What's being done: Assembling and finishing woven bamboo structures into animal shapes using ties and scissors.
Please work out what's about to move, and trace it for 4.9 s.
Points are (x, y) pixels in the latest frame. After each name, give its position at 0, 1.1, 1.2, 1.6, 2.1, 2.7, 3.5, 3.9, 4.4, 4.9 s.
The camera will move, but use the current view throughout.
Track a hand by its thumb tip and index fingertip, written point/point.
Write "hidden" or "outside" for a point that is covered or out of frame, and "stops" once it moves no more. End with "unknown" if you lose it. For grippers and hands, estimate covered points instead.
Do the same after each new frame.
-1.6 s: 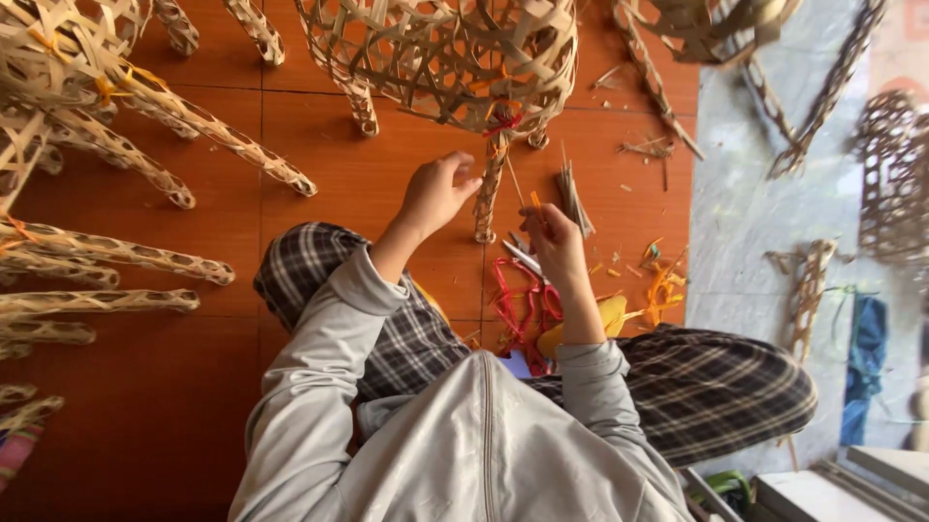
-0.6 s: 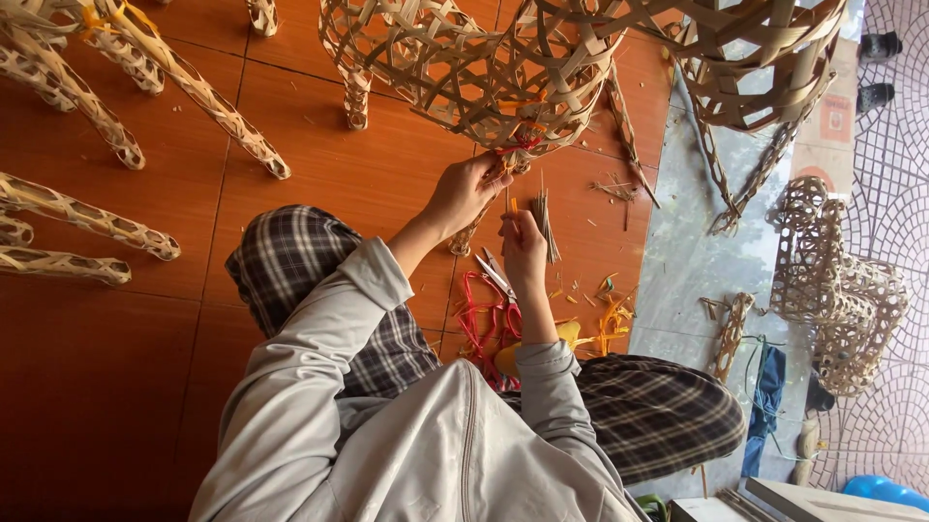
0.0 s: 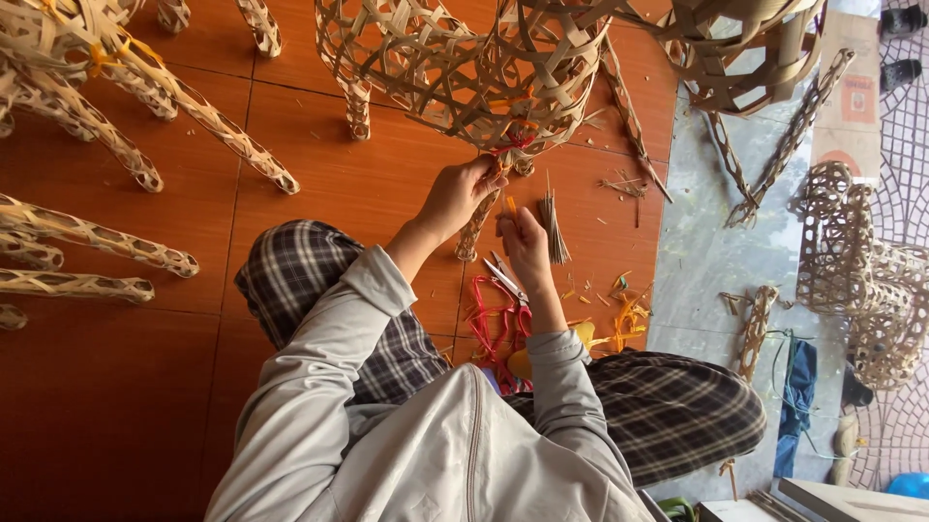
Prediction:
woven bamboo animal figure: (486, 70) (493, 68) (493, 69) (514, 59) (515, 62) (519, 63) (512, 64) (514, 67) (517, 72) (519, 78)
short orange tie strip: (511, 206) (535, 183) (533, 182) (544, 177) (545, 177) (542, 178) (545, 179) (548, 174) (561, 168) (548, 179)
left hand: (506, 177)/(500, 169) (518, 184)/(508, 174) (521, 184)/(507, 179) (533, 144)/(532, 107) (535, 138)/(534, 114) (547, 134)/(536, 122) (539, 127)/(527, 125) (544, 128)/(534, 117) (541, 124)/(541, 110) (548, 139)/(555, 104)
right hand: (504, 218)/(499, 221) (517, 195)/(520, 194) (518, 194)/(521, 191) (527, 192)/(532, 190) (532, 193)/(535, 192) (533, 191)/(536, 191) (532, 194)/(537, 193) (531, 187)/(539, 190) (545, 177)/(548, 174) (532, 177)/(523, 184)

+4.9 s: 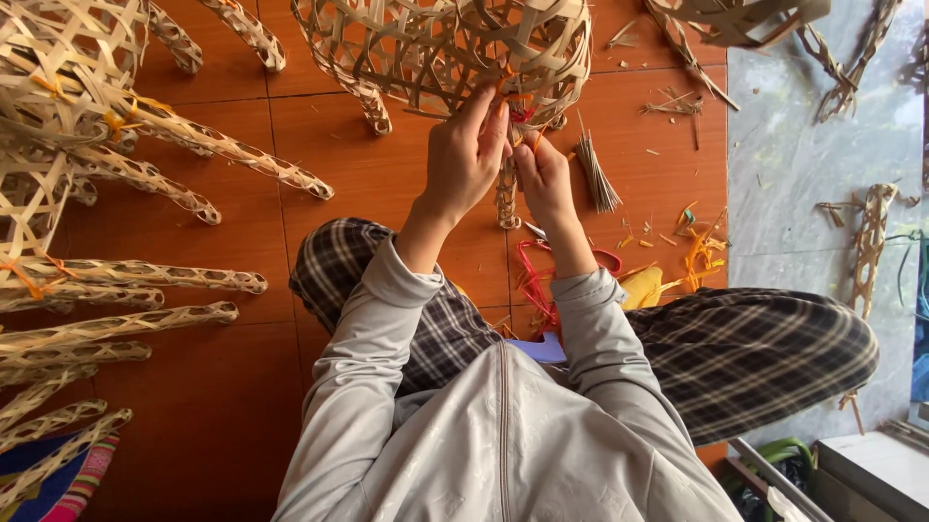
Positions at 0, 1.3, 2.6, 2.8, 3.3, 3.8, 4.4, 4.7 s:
woven bamboo animal figure: (464, 46) (455, 48) (552, 61) (557, 68) (560, 81) (572, 100) (580, 119) (589, 123)
short orange tie strip: (537, 141) (544, 153) hidden hidden hidden hidden hidden (567, 152)
left hand: (505, 105)/(504, 65) (496, 110)/(491, 87) (458, 126)/(452, 109) (460, 127)/(454, 111) (468, 133)/(448, 96) (458, 148)/(439, 124) (460, 132)/(455, 112) (466, 126)/(467, 111)
right hand: (519, 143)/(512, 152) (560, 167)/(557, 161) (521, 141)/(528, 106) (529, 139)/(535, 111) (535, 151)/(541, 129) (549, 150)/(566, 124) (555, 153)/(569, 121) (563, 148)/(582, 120)

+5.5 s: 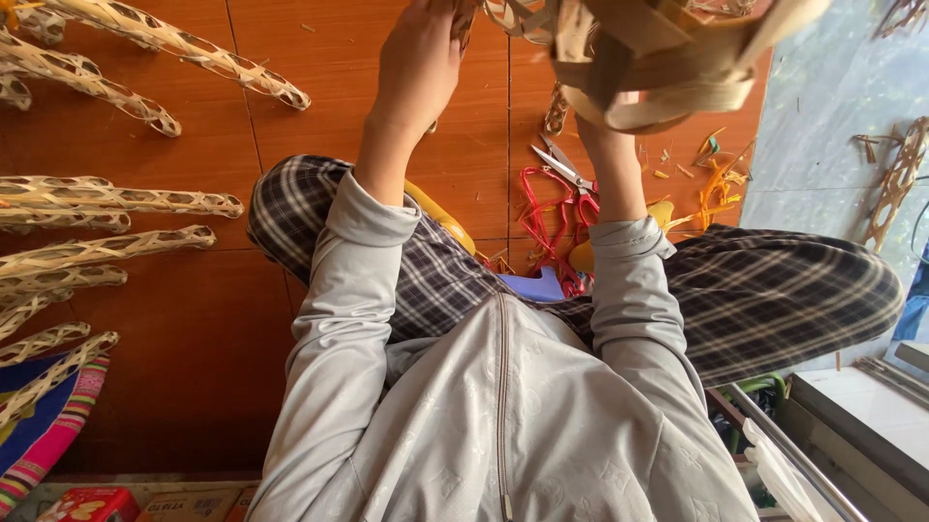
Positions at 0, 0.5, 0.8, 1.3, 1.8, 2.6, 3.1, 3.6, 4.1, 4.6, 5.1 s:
woven bamboo animal figure: (610, 26) outside outside outside outside (512, 5) outside outside outside outside outside
bundle of thin bamboo sticks: (641, 132) (641, 132) (641, 132) (633, 118) (660, 128) (661, 158) stops
left hand: (452, 33)/outside (466, 37)/outside (446, 30)/outside (402, 7)/outside outside (398, 23)/outside (396, 22)/(412, 9) (430, 25)/(446, 24) (409, 26)/(411, 34) outside/(442, 4) outside
right hand: (576, 76)/(581, 64) (509, 104)/(521, 84) (483, 123)/(486, 88) (621, 153)/(619, 144) (650, 162)/(654, 164) (579, 89)/(597, 65) (585, 104)/(597, 97) (591, 98)/(636, 69) (616, 91)/(637, 77) (606, 96)/(619, 84) (652, 92)/(657, 57)

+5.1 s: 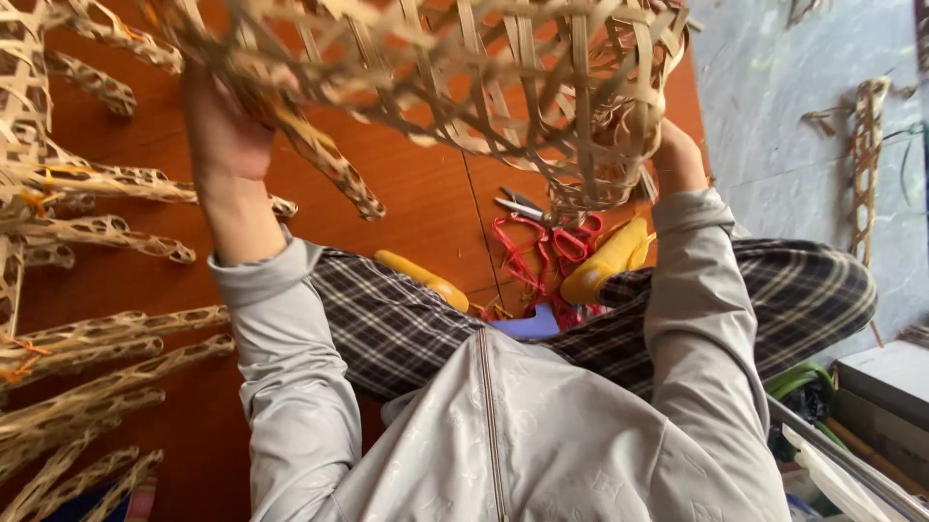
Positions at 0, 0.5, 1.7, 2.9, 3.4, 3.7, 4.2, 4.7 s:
woven bamboo animal figure: (464, 73) (423, 37) (391, 37) (390, 70) (399, 57) (405, 49) (406, 44) (424, 50)
red-handled scissors: (552, 223) (552, 223) (560, 232) (591, 287) (530, 297) (528, 275) (524, 276) (524, 251)
left hand: (191, 23)/(248, 35) (351, 97)/(341, 53) (393, 142)/(342, 102) (469, 198)/(504, 186) (477, 203)/(514, 193) (476, 206)/(508, 189) (480, 208)/(518, 199) (490, 214)/(520, 212)
right hand: (596, 124)/(592, 95) (495, 174)/(519, 187) (571, 239)/(573, 223) (594, 303)/(594, 288) (571, 309)/(504, 321) (578, 270)/(497, 288) (553, 266)/(496, 287) (531, 253)/(508, 274)

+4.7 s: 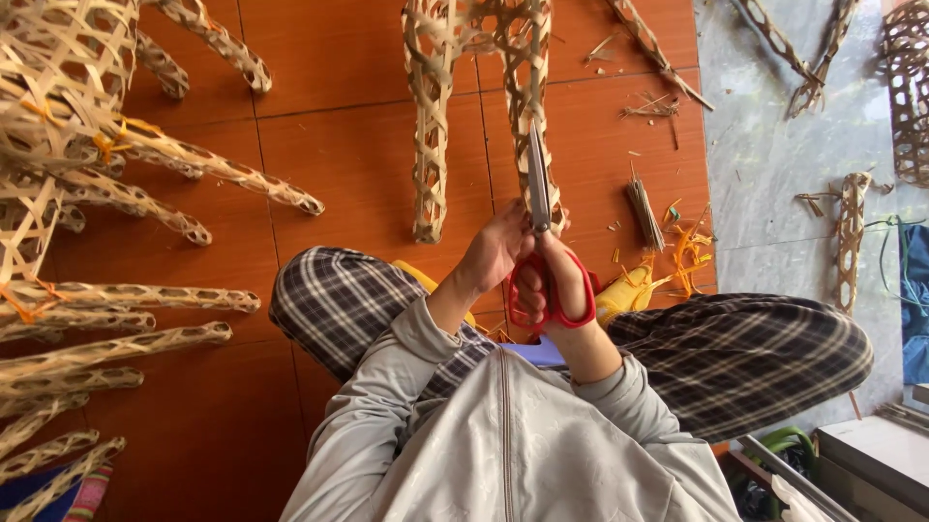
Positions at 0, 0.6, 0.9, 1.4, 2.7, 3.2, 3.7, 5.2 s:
woven bamboo animal figure: (479, 41) (441, 90) (476, 89) (505, 72) (433, 68) (385, 98) (359, 139) (391, 122)
red-handled scissors: (543, 235) (518, 245) (469, 299) (484, 264) hidden (564, 229) stops
left hand: (514, 200)/(541, 202) (382, 235)/(351, 224) (378, 217)/(398, 191) (441, 212)/(454, 197) (419, 226)/(425, 213) (411, 184)/(437, 141) (450, 241)/(464, 197) (450, 201)/(451, 201)
right hand: (552, 234)/(527, 252) (527, 244)/(498, 256) (492, 303)/(451, 314) (527, 252)/(465, 284) (510, 190)/(512, 152) (488, 240)/(475, 199) (542, 279)/(535, 210) (568, 305)/(593, 261)

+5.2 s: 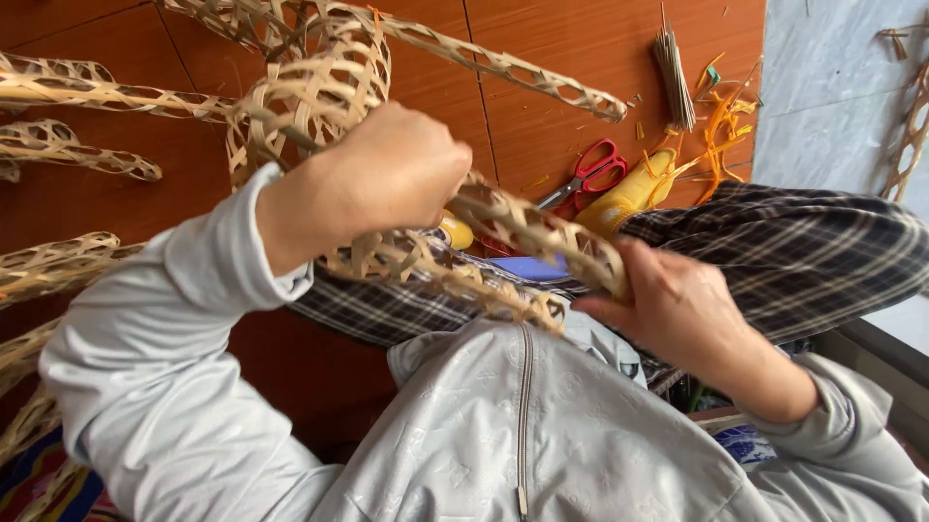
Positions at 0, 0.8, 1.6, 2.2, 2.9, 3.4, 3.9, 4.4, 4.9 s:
woven bamboo animal figure: (319, 109) (307, 69) outside outside outside outside outside outside outside
left hand: (423, 193)/(423, 192) (367, 143)/(318, 169) (418, 101)/(387, 73) (427, 97)/(409, 72) (430, 90)/(409, 64) (440, 91)/(423, 64) (450, 96)/(408, 20) (370, 98)/(373, 53) (406, 84)/(374, 14)
right hand: (578, 309)/(610, 246) (523, 266)/(507, 204) (584, 68)/(606, 50) (613, 47)/(661, 7) (612, 24)/outside (610, 13)/outside (584, 76)/(630, 22) (593, 43)/(615, 23) (594, 52)/outside

